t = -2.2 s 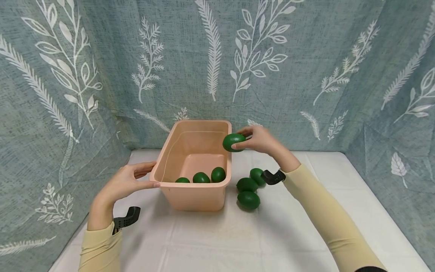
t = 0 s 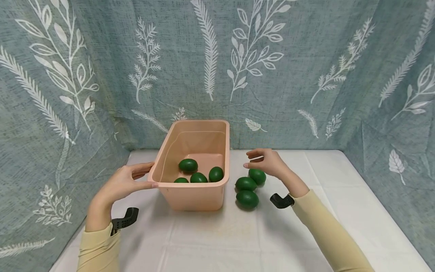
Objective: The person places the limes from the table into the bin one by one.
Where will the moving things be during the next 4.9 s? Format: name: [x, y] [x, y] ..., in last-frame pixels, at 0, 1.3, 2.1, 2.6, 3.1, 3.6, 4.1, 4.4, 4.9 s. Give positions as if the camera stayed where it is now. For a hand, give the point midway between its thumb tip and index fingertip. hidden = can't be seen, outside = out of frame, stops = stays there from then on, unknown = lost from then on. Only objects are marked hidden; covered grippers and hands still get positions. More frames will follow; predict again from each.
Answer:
green lime: [247, 199] [247, 199] [249, 192] [247, 175] [242, 152] [227, 142] [215, 162] stops
right hand: [236, 158] [239, 194] [239, 189] [239, 173] [234, 150] [218, 140] [204, 135] [209, 134] [225, 146]

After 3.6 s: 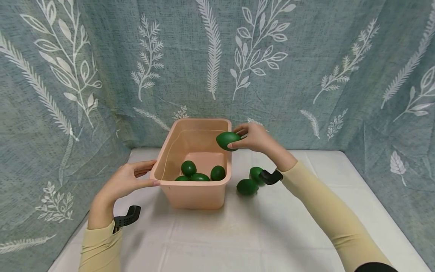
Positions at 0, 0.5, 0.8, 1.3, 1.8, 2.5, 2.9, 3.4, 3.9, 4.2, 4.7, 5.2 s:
green lime: [229, 141] [217, 161] stops
green lime: [247, 187] [247, 187] [247, 187] [247, 187] [247, 187] [248, 186] [248, 187] [246, 189] [247, 180] [248, 168] [245, 151] [234, 142]
right hand: [221, 139] [206, 134] [211, 133] [227, 146] [235, 164] [241, 181] [239, 183] [237, 185] [238, 177] [239, 167] [236, 150] [226, 140]

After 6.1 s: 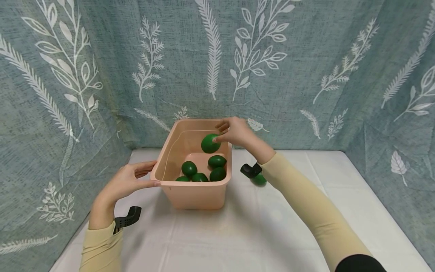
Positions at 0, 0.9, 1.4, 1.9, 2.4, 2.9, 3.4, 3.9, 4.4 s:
green lime: [259, 178] [259, 178] [259, 178] [259, 178] [258, 176] [258, 176] [261, 174] [262, 164] [255, 146]
right hand: [206, 134] [234, 144] [245, 156] [251, 165] [251, 171] [249, 172] [252, 171] [252, 161] [246, 144]

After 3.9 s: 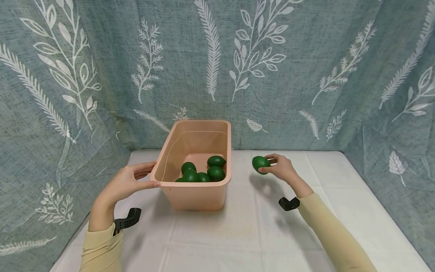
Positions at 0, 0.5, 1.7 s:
green lime: [261, 165] [254, 148] [207, 169]
right hand: [252, 162] [245, 146] [208, 132]

